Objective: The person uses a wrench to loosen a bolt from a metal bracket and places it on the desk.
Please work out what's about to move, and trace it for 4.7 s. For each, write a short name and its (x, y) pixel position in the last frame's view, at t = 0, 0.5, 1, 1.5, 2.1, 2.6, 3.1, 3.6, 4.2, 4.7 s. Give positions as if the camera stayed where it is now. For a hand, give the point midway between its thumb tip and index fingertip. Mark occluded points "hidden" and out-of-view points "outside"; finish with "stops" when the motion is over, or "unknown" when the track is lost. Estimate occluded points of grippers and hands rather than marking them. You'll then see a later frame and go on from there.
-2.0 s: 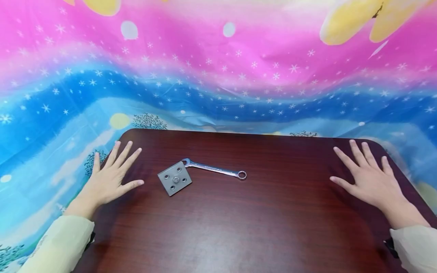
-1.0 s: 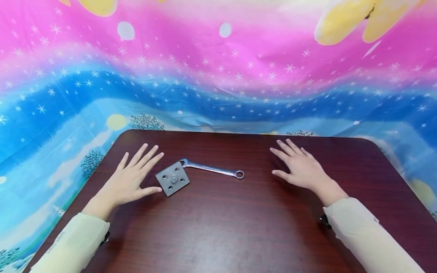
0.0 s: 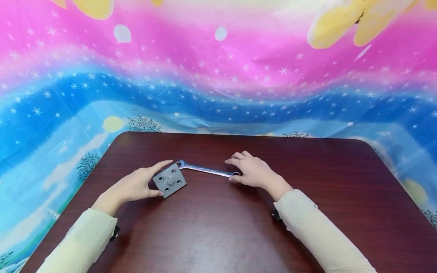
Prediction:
square gray metal bracket with bolt: (169, 180) (170, 181) (169, 181) (170, 182) (172, 182) (175, 182) (176, 180) (179, 179) (193, 177) (207, 174)
silver combination wrench: (208, 171) (208, 171) (207, 170) (207, 171) (210, 172) (215, 170) (223, 171) (233, 167) (244, 174) (250, 179)
left hand: (169, 178) (170, 178) (169, 177) (171, 179) (175, 180) (177, 182) (177, 180) (179, 179) (194, 177) (207, 174)
right hand: (229, 171) (220, 175) (218, 174) (219, 173) (223, 176) (229, 176) (234, 175) (245, 172) (257, 179) (262, 184)

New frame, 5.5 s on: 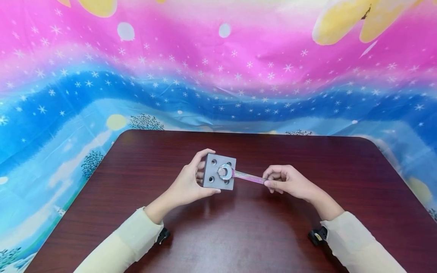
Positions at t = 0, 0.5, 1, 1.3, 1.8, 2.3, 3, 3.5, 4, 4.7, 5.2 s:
square gray metal bracket with bolt: (220, 172) (223, 183) (227, 199) (225, 197) (218, 179) (218, 161) (220, 157) (220, 155) (224, 162) (231, 190) (230, 188)
silver combination wrench: (256, 179) (258, 183) (260, 186) (260, 184) (269, 173) (261, 174) (252, 181) (249, 182) (257, 179) (262, 177) (265, 176)
left hand: (219, 172) (223, 182) (229, 199) (227, 196) (218, 179) (218, 161) (220, 158) (221, 156) (224, 162) (233, 189) (232, 187)
right hand: (267, 184) (268, 186) (269, 185) (271, 183) (279, 177) (271, 182) (259, 190) (255, 192) (265, 186) (270, 180) (276, 178)

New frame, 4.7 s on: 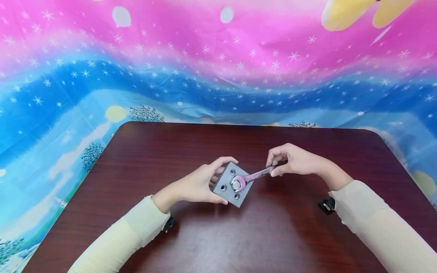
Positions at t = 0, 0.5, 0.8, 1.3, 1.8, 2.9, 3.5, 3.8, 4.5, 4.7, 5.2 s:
square gray metal bracket with bolt: (233, 184) (232, 183) (229, 168) (227, 157) (226, 152) (228, 164) (226, 180) (228, 184) (225, 155) (225, 150) (224, 144)
silver combination wrench: (265, 171) (268, 171) (274, 169) (265, 175) (259, 178) (261, 175) (261, 174) (261, 174) (268, 166) (264, 166) (256, 168)
left hand: (235, 183) (234, 182) (230, 168) (227, 158) (226, 153) (228, 164) (228, 179) (230, 182) (226, 155) (226, 150) (224, 144)
right hand: (272, 174) (279, 172) (281, 172) (272, 179) (262, 182) (264, 178) (265, 175) (266, 174) (272, 168) (268, 169) (258, 171)

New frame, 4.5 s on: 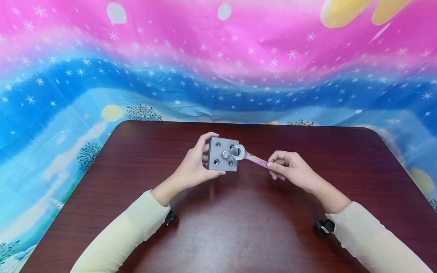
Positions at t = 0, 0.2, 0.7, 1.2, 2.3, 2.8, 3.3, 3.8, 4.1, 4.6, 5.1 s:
square gray metal bracket with bolt: (223, 154) (224, 149) (222, 143) (223, 143) (230, 167) (230, 179) (226, 160) (223, 145) (223, 144) (225, 145) (227, 151)
silver combination wrench: (266, 165) (262, 165) (254, 168) (251, 169) (264, 168) (261, 168) (271, 162) (262, 168) (256, 168) (252, 173) (257, 168)
left hand: (224, 155) (224, 150) (222, 143) (223, 144) (230, 167) (231, 179) (226, 161) (222, 146) (223, 145) (225, 145) (227, 151)
right hand: (270, 167) (266, 168) (257, 170) (252, 172) (268, 169) (266, 168) (273, 163) (264, 170) (259, 171) (254, 174) (258, 170)

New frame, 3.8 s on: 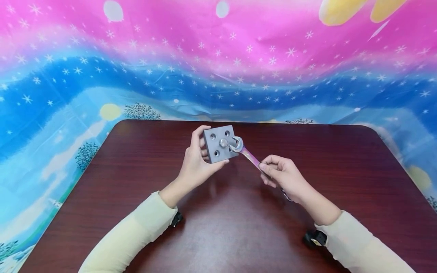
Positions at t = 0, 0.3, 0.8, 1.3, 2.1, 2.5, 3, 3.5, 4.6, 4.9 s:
square gray metal bracket with bolt: (221, 144) (222, 143) (223, 144) (226, 150) (228, 185) (227, 177) (224, 149) (220, 142) (224, 146) (224, 155)
silver combination wrench: (261, 167) (255, 167) (251, 171) (256, 167) (258, 173) (263, 170) (264, 163) (254, 165) stops
left hand: (221, 145) (222, 143) (223, 144) (226, 150) (230, 183) (230, 176) (224, 149) (221, 143) (223, 147) (224, 156)
right hand: (263, 169) (258, 169) (252, 172) (257, 168) (263, 174) (269, 170) (269, 167) (258, 169) (255, 171) (260, 170)

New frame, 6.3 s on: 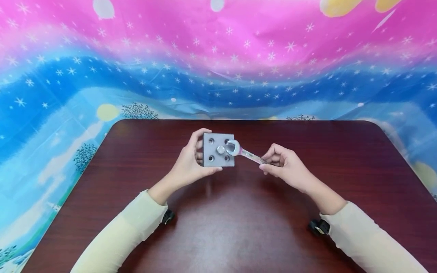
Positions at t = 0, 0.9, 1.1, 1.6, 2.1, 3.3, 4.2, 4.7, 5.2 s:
square gray metal bracket with bolt: (218, 150) (215, 142) (216, 142) (218, 151) (223, 170) (224, 178) (215, 144) (216, 145) (220, 155)
silver combination wrench: (261, 161) (245, 171) (244, 172) (250, 171) (257, 169) (266, 163) (250, 165) (246, 168) (253, 164)
left hand: (218, 150) (216, 143) (217, 143) (218, 152) (223, 171) (225, 177) (214, 145) (216, 147) (220, 156)
right hand: (265, 164) (247, 173) (246, 174) (253, 174) (262, 173) (271, 166) (253, 168) (247, 170) (255, 167)

